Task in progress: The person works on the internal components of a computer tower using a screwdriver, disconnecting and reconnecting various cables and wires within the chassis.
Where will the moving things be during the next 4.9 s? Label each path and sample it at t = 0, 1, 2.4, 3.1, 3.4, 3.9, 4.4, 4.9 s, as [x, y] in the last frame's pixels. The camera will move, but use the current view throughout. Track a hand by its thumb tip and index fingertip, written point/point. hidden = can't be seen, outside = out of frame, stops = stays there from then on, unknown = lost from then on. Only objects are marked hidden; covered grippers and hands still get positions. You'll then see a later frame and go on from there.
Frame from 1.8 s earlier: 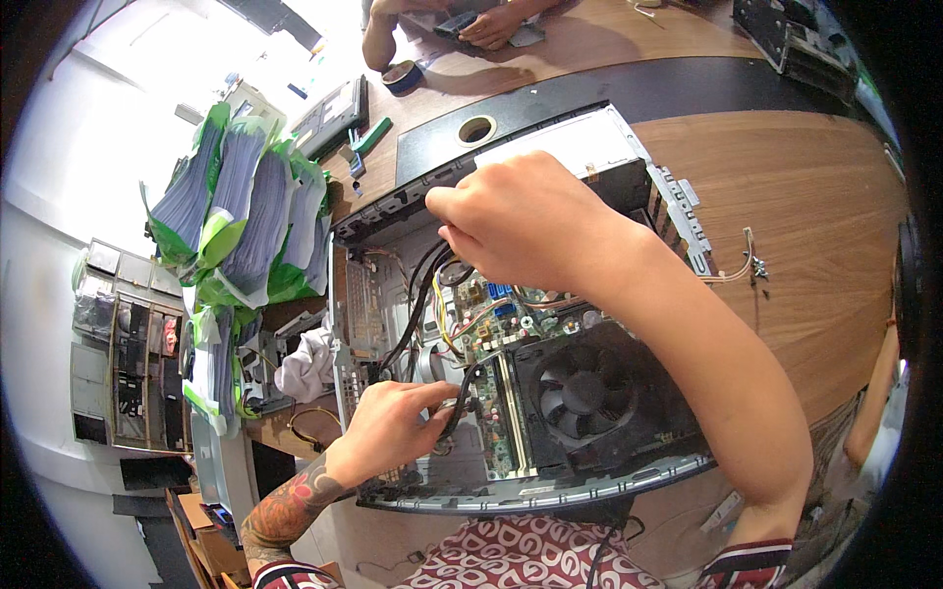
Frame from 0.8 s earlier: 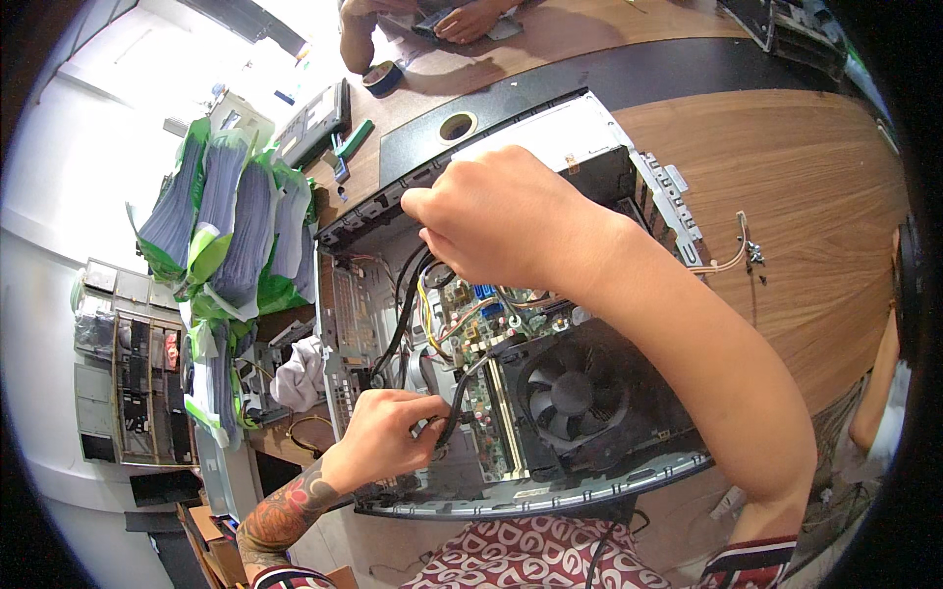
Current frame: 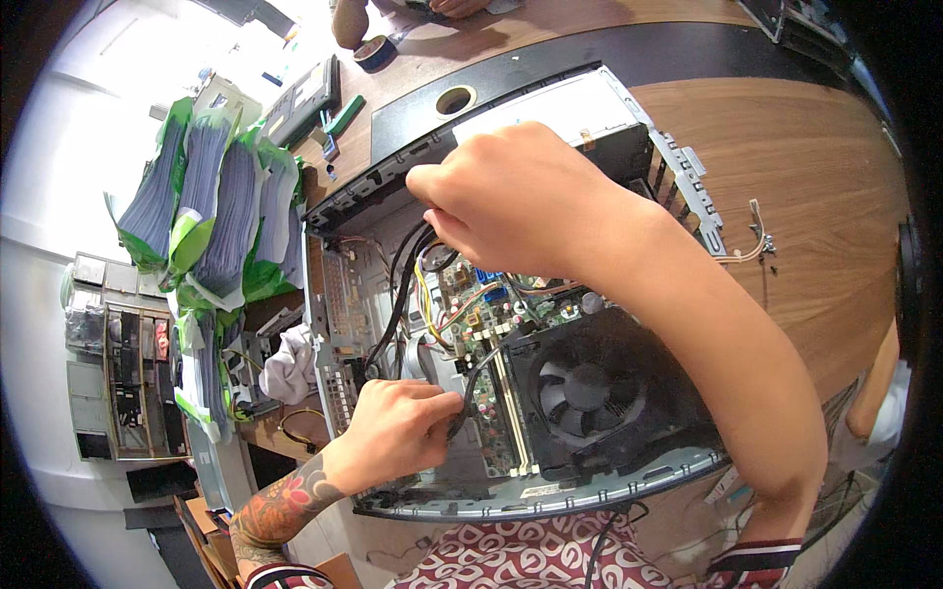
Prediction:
orange and yellow screwdriver: hidden hidden [492, 199] [470, 196] hidden hidden hidden [516, 145]
long black drive cable: [401, 294] [401, 294] [396, 298] [407, 252] [412, 238] [412, 243] [417, 254] [428, 230]
curved black motherboard cable: [464, 405] [467, 408] [440, 435] stops
left hand: [437, 421]/[446, 417] [440, 424]/[445, 418] [363, 371]/[360, 361] [399, 316]/[399, 283] [500, 299]/[529, 272] [560, 259]/[586, 246] [406, 299]/[393, 287] [418, 285]/[408, 270]
right hand: [468, 214]/[466, 208] [461, 215]/[460, 209] [457, 209]/[484, 199] [437, 192]/[464, 181] [460, 137]/[471, 127] [459, 96]/[484, 101] [456, 121]/[478, 125] [476, 143]/[497, 143]

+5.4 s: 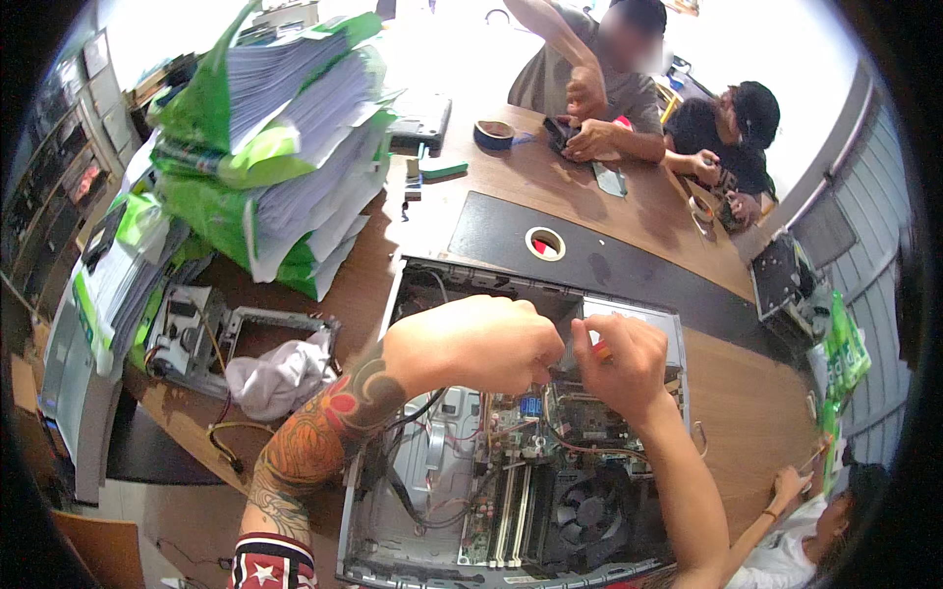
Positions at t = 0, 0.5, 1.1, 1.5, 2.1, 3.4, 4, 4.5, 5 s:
left hand: [532, 383]/[518, 372] [506, 397]/[506, 390] [518, 394]/[532, 380] [527, 407]/[534, 395] [507, 395]/[522, 388] [487, 388]/[504, 385] [498, 423]/[516, 417] [509, 434]/[523, 417] [510, 427]/[522, 417]
right hand: [578, 326]/[590, 333] [575, 343]/[578, 317] [584, 331]/[591, 318] [579, 325]/[588, 318] [584, 325]/[591, 323] [567, 332]/[576, 317] [583, 328]/[591, 327] [589, 328]/[599, 331] [583, 323]/[594, 320]

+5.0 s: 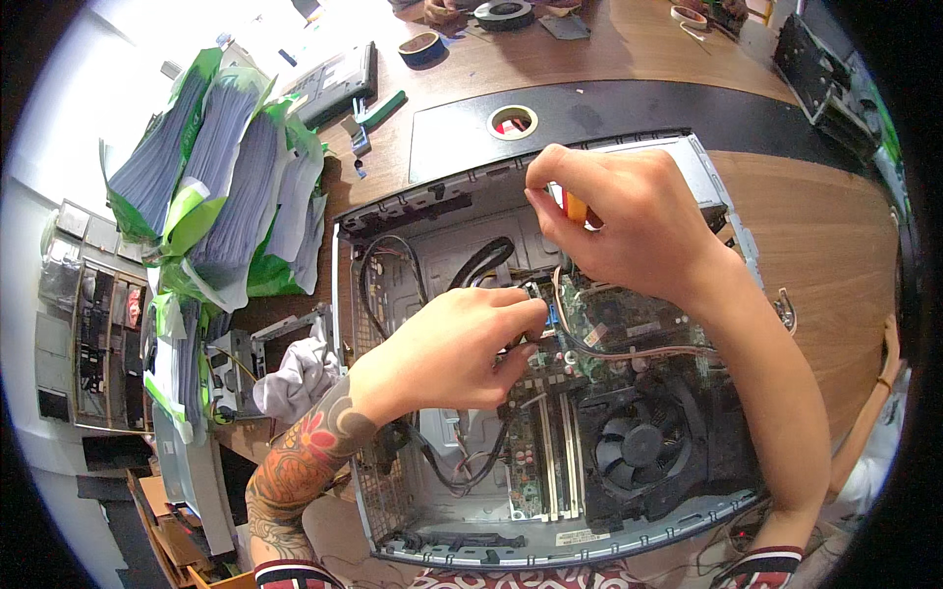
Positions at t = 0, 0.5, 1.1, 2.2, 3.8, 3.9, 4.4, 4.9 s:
left hand: [519, 353]/[530, 337] [529, 345]/[556, 317] [436, 431]/[466, 414] [464, 442]/[478, 423] [457, 435]/[479, 420] [457, 436]/[480, 421] [459, 436]/[483, 424] [460, 443]/[478, 429]
right hand: [543, 195]/[550, 185] [545, 204]/[548, 189] [532, 204]/[509, 174] [541, 193]/[527, 171] [533, 192]/[512, 170] stops

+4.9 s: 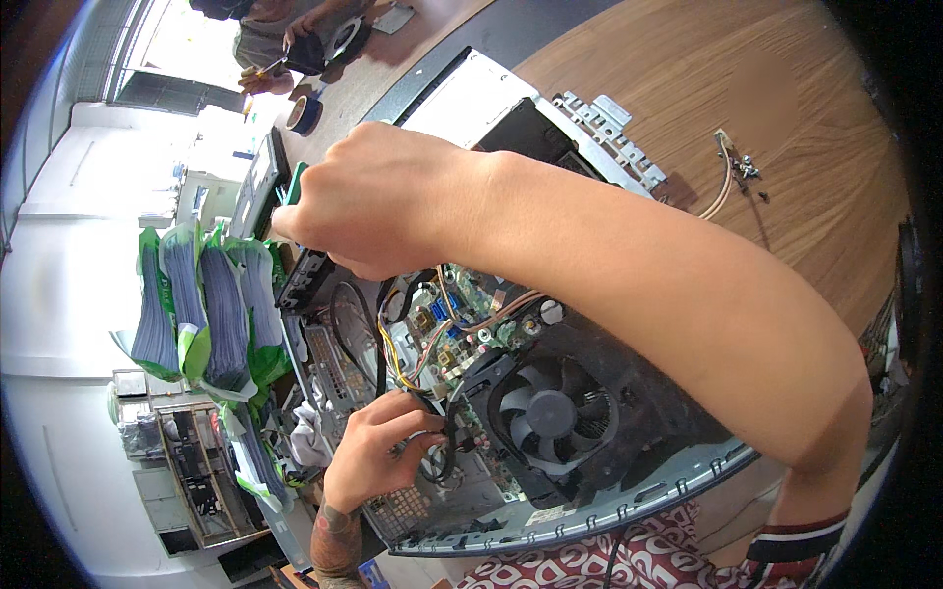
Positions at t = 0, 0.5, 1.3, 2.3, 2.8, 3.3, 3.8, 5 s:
orange and yellow screwdriver: hidden hidden [851, 364] hidden [882, 350] hidden hidden hidden
left hand: [434, 441]/[440, 426] [428, 430]/[418, 418] [426, 407]/[420, 396] [426, 410]/[432, 397] [422, 410]/[429, 395] [426, 421]/[421, 415] [429, 414]/[429, 398] [427, 421]/[428, 400]
right hand: [346, 229]/[328, 222] [286, 224]/[289, 191] [872, 359]/[868, 348] unknown

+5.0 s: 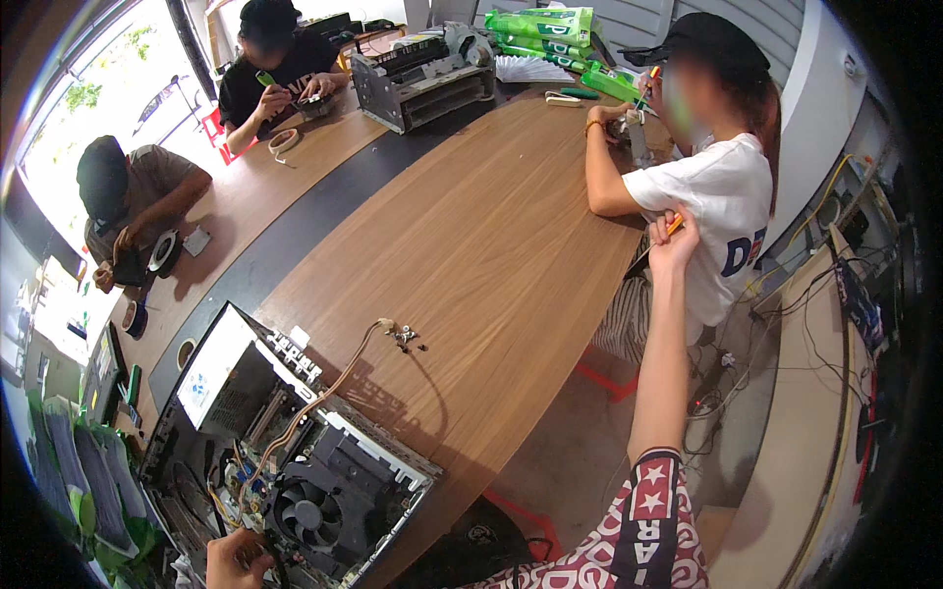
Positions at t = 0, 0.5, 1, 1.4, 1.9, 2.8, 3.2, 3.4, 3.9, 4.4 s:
orange and yellow screwdriver: [669, 230] [698, 349] hidden hidden hidden hidden hidden hidden hidden hidden
left hand: [269, 561]/[263, 545] [269, 556]/[265, 547] [268, 562]/[262, 550] [280, 573]/[270, 557] [289, 569]/[281, 551] stops
right hand: [684, 206]/[679, 219] [719, 324]/[711, 317] [613, 307]/[625, 292] [623, 283]/[635, 273] [596, 271]/[606, 259] [558, 288]/[563, 275] [556, 291]/[560, 280] stops

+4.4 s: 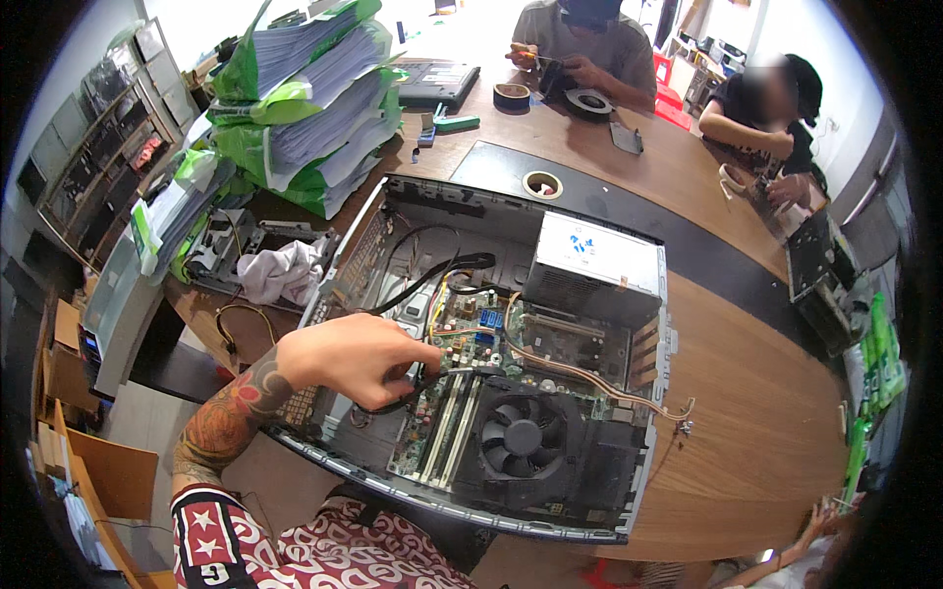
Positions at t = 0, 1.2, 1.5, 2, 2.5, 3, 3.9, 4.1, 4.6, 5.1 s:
orange and yellow screwdriver: hidden [735, 367] [716, 356] [781, 366] [611, 292] [574, 315] [564, 315] [580, 314] [607, 300] [607, 310]
brown and white power wire bundle: [578, 374] [578, 374] [563, 380] [569, 383] [569, 385] [550, 379] [553, 387] [554, 386] [568, 388] [571, 390]
left hand: [402, 394]/[425, 373] [496, 280]/[501, 271] [515, 289]/[505, 277] [509, 302]/[510, 282] [524, 310]/[518, 279] [517, 300]/[516, 279] [521, 323]/[531, 325] [523, 325]/[530, 321] [528, 320]/[540, 321] [518, 324]/[527, 323]
right hand: [700, 501]/[703, 497] [739, 329]/[729, 343] [717, 325]/[714, 339] [816, 338]/[781, 340] [563, 252]/[577, 292] [528, 281]/[560, 317] [517, 291]/[528, 303] [529, 294]/[546, 313] [578, 259]/[587, 304] [568, 277]/[602, 314]

